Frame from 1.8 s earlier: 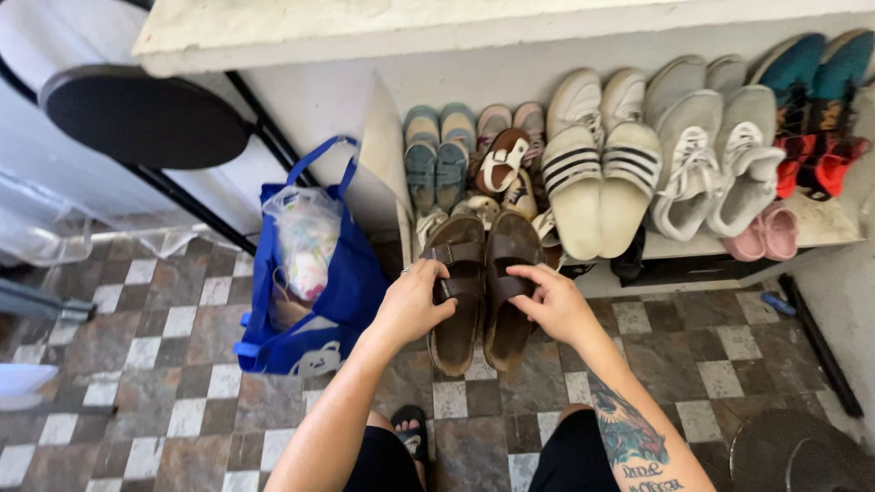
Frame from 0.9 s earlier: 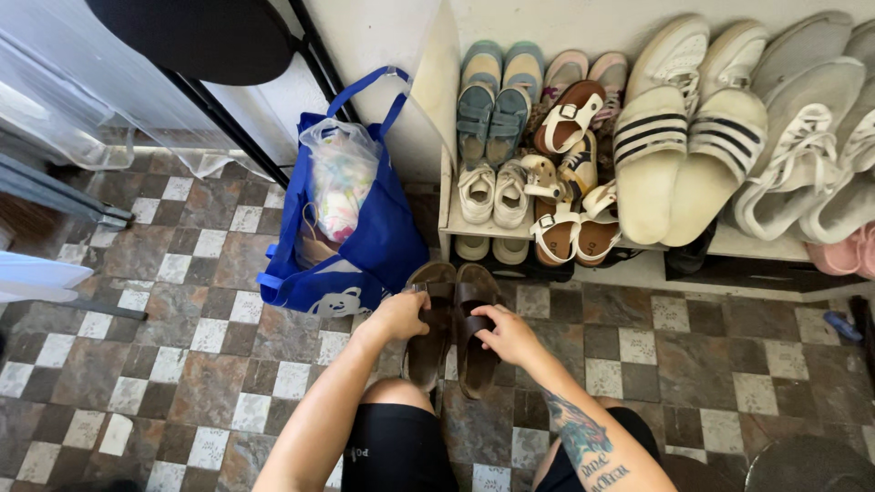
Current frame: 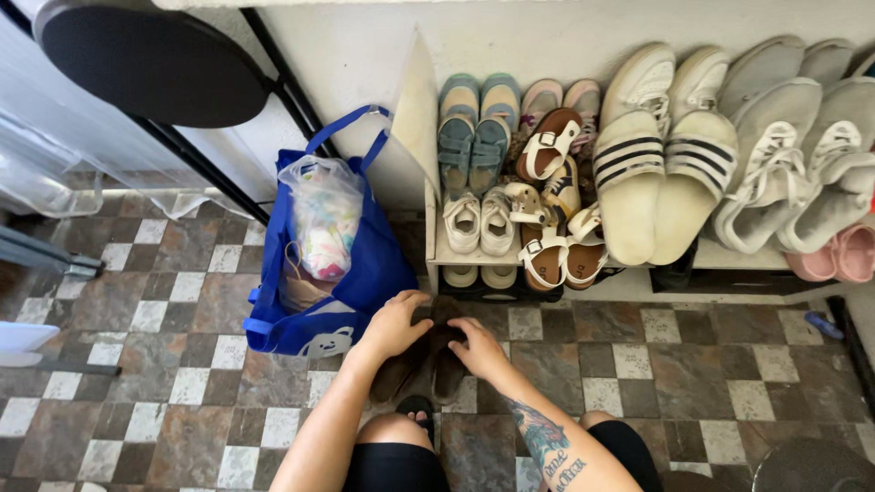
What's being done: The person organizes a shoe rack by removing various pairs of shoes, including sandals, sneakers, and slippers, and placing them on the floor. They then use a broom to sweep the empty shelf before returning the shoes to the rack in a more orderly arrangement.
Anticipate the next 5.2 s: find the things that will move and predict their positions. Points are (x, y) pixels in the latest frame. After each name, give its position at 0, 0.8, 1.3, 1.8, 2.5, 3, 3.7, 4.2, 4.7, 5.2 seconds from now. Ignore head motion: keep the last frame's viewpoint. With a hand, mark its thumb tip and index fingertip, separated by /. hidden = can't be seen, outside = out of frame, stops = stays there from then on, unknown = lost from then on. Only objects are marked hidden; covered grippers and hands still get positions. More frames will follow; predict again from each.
dark brown leather sandal: (402, 364) hidden hidden hidden (409, 343) stops
white slide with black stripes: (629, 187) (629, 187) (629, 187) (628, 182) (556, 272) (520, 364) (528, 335) stops
white slide with black stripes: (693, 187) (693, 187) (693, 187) (689, 185) (633, 297) (583, 379) (552, 397) stops
left hand: (429, 325)/(426, 298) (567, 277)/(560, 236) (661, 239)/(650, 196) (646, 227)/(635, 180) (607, 292)/(580, 231) (550, 382)/(535, 332) (531, 400)/(526, 364) (596, 417)/(587, 346) outside outside
right hand: (451, 346)/(451, 324) (608, 265)/(618, 244) (688, 219)/(709, 198) (687, 212)/(714, 184) (700, 297)/(732, 261) (634, 389)/(660, 354) (611, 402)/(627, 371) outside outside outside

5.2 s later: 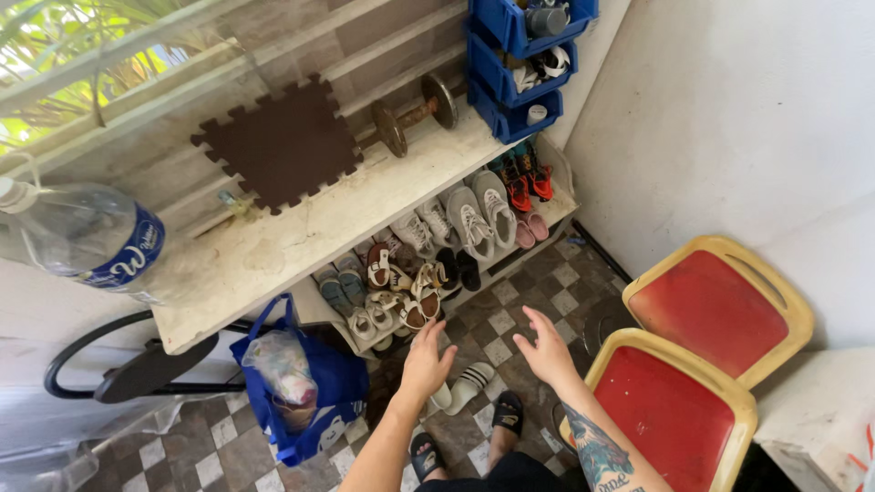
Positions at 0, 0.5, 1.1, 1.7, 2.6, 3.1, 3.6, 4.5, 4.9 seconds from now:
light grey sneaker: (469, 223) (469, 223) (469, 223) (469, 223) (468, 232) (478, 249) (500, 308) (493, 423) (493, 423)
light grey sneaker: (495, 209) (495, 209) (495, 209) (495, 209) (494, 215) (502, 232) (495, 336) stops
left hand: (453, 349)/(441, 321) (486, 299)/(468, 274) (485, 280)/(471, 257) (481, 270)/(471, 253) (483, 267)/(473, 254) (481, 278)/(478, 263) (487, 322)/(492, 316) (481, 374)/(476, 361) (443, 398)/(433, 382)
right hand: (516, 338)/(525, 307) (536, 283)/(543, 258) (524, 268)/(532, 246) (500, 255)/(504, 241) (493, 257)/(493, 242) (498, 260)/(497, 244) (508, 299)/(514, 290) (516, 371)/(515, 354) (481, 385)/(479, 367)

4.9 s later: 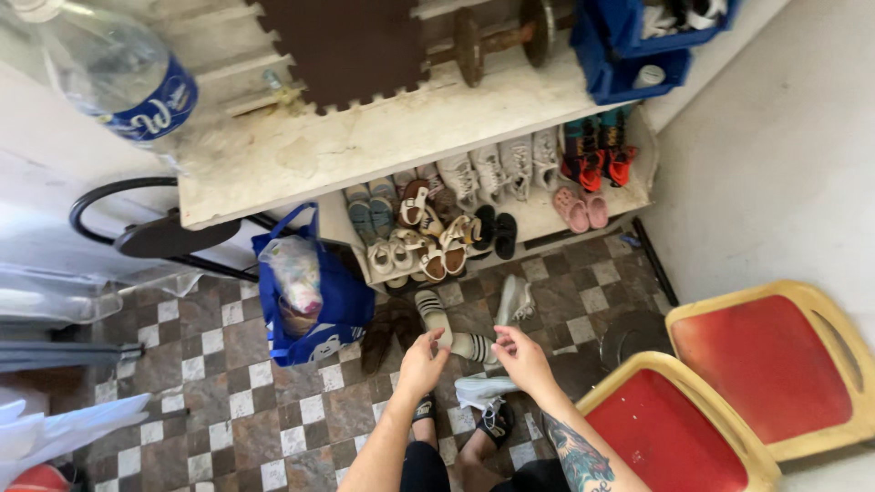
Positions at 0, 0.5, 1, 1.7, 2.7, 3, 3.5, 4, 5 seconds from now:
small blue velcro shoe: (361, 220) (361, 220) (361, 220) (355, 222) (440, 300) (476, 318) (475, 328) (458, 319) (458, 319)
small blue velcro shoe: (381, 216) (381, 216) (381, 216) (376, 215) (467, 302) (519, 332) (514, 339) (473, 318) (473, 318)
left hand: (447, 349)/(440, 329) (367, 296)/(360, 284) (354, 253)/(344, 241) (359, 232)/(359, 224) (434, 308)/(438, 298) (479, 322)/(479, 313) (488, 324)/(483, 317) (477, 320)/(472, 308) (388, 274)/(383, 260)
right hand: (494, 347)/(496, 327) (396, 285)/(400, 268) (362, 247)/(362, 233) (362, 227)/(362, 220) (443, 302)/(447, 291) (495, 325)/(502, 315) (498, 324)/(502, 317) (484, 319)/(490, 311) (426, 263)/(428, 249)

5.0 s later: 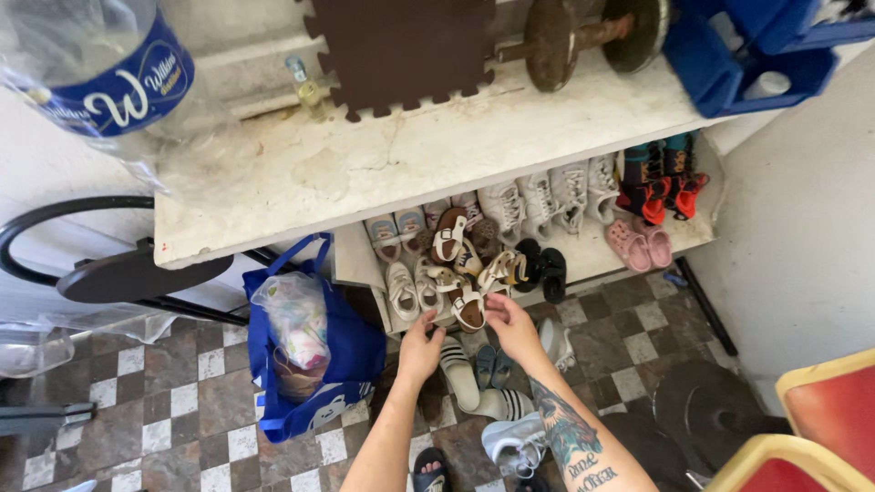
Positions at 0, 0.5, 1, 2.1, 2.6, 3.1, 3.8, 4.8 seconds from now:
small cream strap sandal: (443, 279) (443, 279) (448, 279) (470, 283) (502, 308) (521, 337) stops
small cream strap sandal: (496, 271) (496, 271) (505, 267) (499, 286) (531, 322) (542, 357) (532, 374) (532, 374)
small yellow and navy sneaker: (468, 258) (468, 258) (468, 258) (468, 258) (468, 258) (468, 258) (468, 258) (485, 245)
left hand: (442, 329)/(433, 311) (429, 301)/(419, 283) (457, 316)/(450, 300) (493, 329)/(491, 306) (526, 360)/(528, 340) (538, 399)/(541, 367) (488, 328)/(474, 306) (495, 309)/(488, 286)
right hand: (488, 315)/(489, 296) (459, 291)/(460, 274) (480, 297)/(483, 284) (500, 326)/(500, 320) (541, 330)/(546, 326) (555, 331)/(558, 317) (500, 317)/(502, 302) (517, 302)/(515, 292)

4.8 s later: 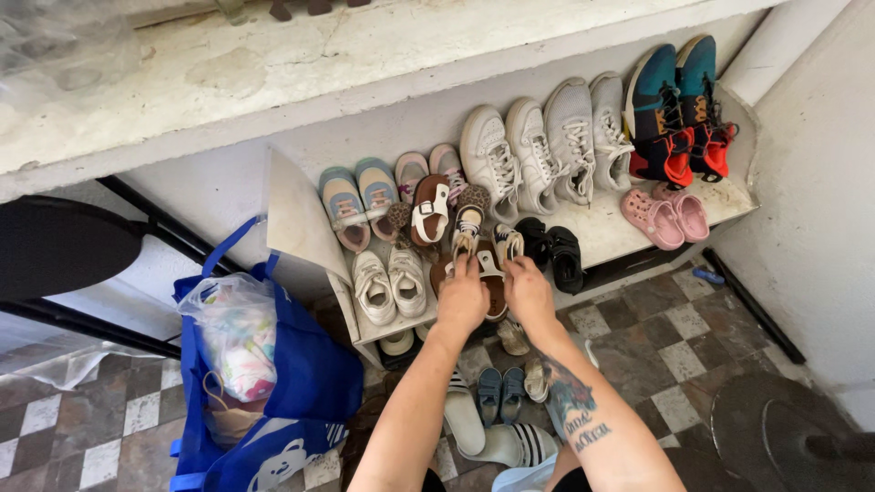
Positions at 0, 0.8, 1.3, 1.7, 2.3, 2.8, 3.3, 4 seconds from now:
small yellow and navy sneaker: (468, 230) (490, 265) (515, 318) (484, 357) stops
small yellow and navy sneaker: (509, 246) (523, 269) (523, 354) (523, 411) stops
small brown sandal with white straps: (429, 210) (429, 210) (429, 210) (429, 210) (429, 210) (429, 210) (431, 232) (454, 300)
left hand: (483, 287)/(471, 259) (519, 312)/(518, 294) (544, 356)/(543, 340) (511, 334)/(504, 312) (453, 315)/(438, 286) (445, 278)/(443, 259) (430, 270)/(429, 264) (452, 337)/(454, 327)
right hand: (509, 273)/(506, 262) (532, 299)/(530, 286) (544, 298)/(542, 287) (533, 301)/(530, 289) (492, 303)/(490, 280) (459, 276)/(455, 251) (444, 271)/(448, 257) (462, 346)/(470, 321)

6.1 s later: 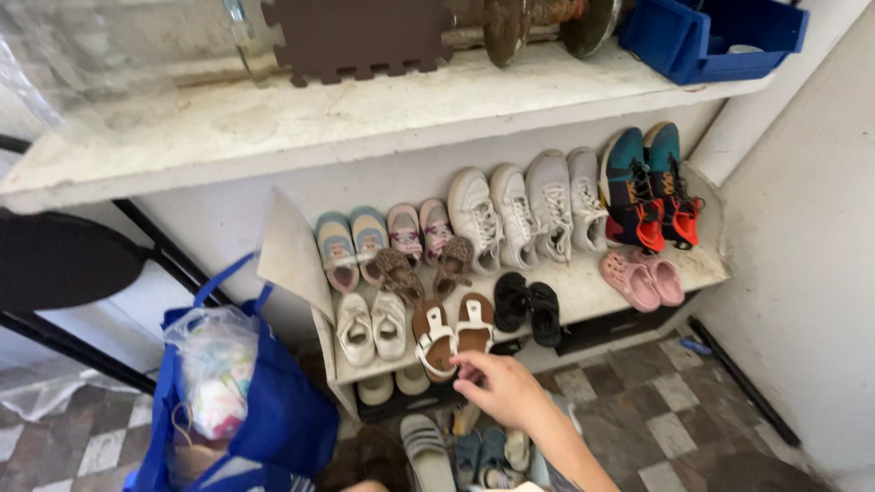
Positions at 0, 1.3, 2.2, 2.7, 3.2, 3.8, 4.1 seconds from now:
small white sneaker: (355, 328) (355, 328) (352, 377) (380, 441) (379, 451) hidden hidden
small white sneaker: (390, 324) (390, 324) (378, 311) (385, 339) (406, 391) (429, 404) (429, 404)
small brown sandal with white straps: (435, 339) (435, 339) (435, 339) (435, 339) (435, 339) (435, 339) (419, 324)
left hand: outside (393, 367)/(379, 346) (364, 411)/(372, 401) (378, 421)/(378, 401) (381, 390)/(379, 374) (426, 383)/(422, 382) (428, 356)/(428, 336)
right hand: (461, 390)/(456, 365) (404, 348)/(402, 327) (384, 335)/(381, 325) (398, 341)/(394, 334) (426, 406)/(421, 397) (455, 367)/(457, 360) (452, 353)/(457, 350)

